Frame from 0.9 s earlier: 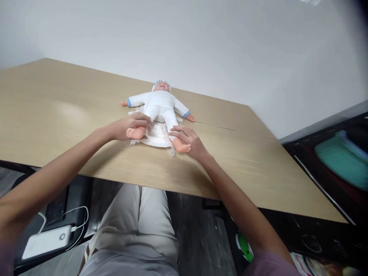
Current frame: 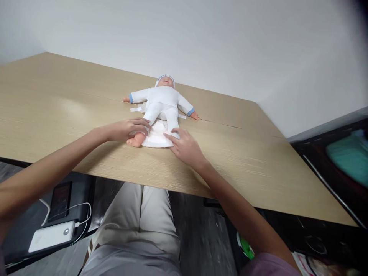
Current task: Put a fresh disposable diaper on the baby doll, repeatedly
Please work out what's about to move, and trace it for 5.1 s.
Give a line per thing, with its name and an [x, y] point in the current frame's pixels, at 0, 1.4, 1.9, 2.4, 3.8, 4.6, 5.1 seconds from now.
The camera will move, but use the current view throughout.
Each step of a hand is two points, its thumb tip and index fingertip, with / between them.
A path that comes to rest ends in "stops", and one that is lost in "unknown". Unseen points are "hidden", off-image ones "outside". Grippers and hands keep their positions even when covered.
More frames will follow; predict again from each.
white disposable diaper: [158, 135] [163, 107] [164, 113] [162, 115] [159, 109] [160, 113] [159, 109]
left hand: [134, 137]/[150, 136] [159, 88]/[157, 94] [178, 94]/[176, 92] [177, 114]/[177, 105] [140, 108]/[137, 107] [159, 91]/[153, 95] [156, 93]/[155, 92]
right hand: [168, 145]/[164, 134] [183, 102]/[185, 105] [181, 116]/[187, 118] unknown

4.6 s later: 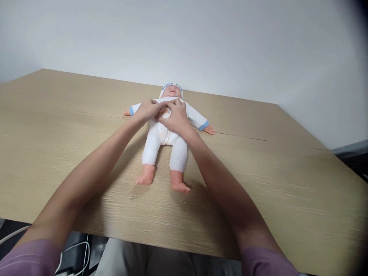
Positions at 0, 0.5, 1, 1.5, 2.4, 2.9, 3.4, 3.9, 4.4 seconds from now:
left hand: [164, 105]/[156, 111] [161, 107]/[158, 106] [161, 106]/[155, 109] [161, 106]/[155, 109] [166, 111]/[154, 106] [165, 143]/[160, 149] [165, 141]/[157, 145] [164, 142]/[160, 142] [163, 138]/[148, 133]
right hand: [155, 116]/[159, 105] [164, 108]/[161, 104] [161, 107]/[168, 106] [164, 105]/[168, 109] [169, 103]/[171, 106] [171, 151]/[170, 151] [169, 150]/[169, 145] [170, 150]/[173, 144] [177, 141]/[187, 135]

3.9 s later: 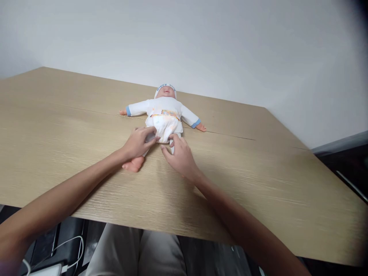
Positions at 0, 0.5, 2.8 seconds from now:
baby doll in white outfit: [164, 110] [164, 110] outside
white disposable diaper: [164, 126] [162, 128] outside
left hand: [158, 138]/[154, 139] [157, 134]/[144, 130] outside
right hand: [163, 146]/[166, 141] [170, 137]/[180, 132] unknown

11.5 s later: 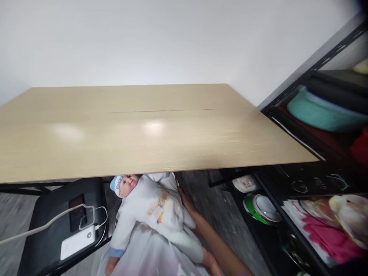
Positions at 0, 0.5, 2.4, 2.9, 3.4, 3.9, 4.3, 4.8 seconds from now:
baby doll in white outfit: [151, 204] [149, 204] [143, 207] [143, 213] [141, 215] [141, 215] [139, 218] [131, 233]
white disposable diaper: [166, 212] [165, 215] hidden [166, 188] [168, 197] [170, 192] [182, 222] [182, 222]
right hand: [178, 185]/[177, 191] [167, 199]/[165, 195] unknown

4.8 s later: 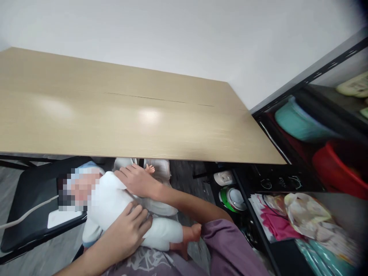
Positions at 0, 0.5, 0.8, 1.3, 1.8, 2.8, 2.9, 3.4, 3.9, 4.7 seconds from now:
baby doll in white outfit: [120, 207] [134, 205] [152, 180] [149, 157] [145, 137] [145, 93] [146, 91] [145, 88] [145, 88] [144, 85]
left hand: [148, 231]/[149, 221] [116, 229]/[117, 223] [122, 166]/[118, 145] [122, 147]/[119, 137] [123, 131]/[116, 128] [131, 93]/[123, 90] [132, 92]/[124, 89] [130, 93]/[121, 84] [121, 92]/[116, 85] [131, 163]/[134, 149]
right hand: [121, 178]/[119, 177] [160, 184]/[153, 166] [178, 158]/[179, 146] [179, 146]/[179, 143] [171, 133]/[171, 128] [164, 95]/[165, 93] [163, 94]/[165, 92] [164, 96]/[172, 89] [172, 100]/[175, 95] [170, 167]/[168, 152]

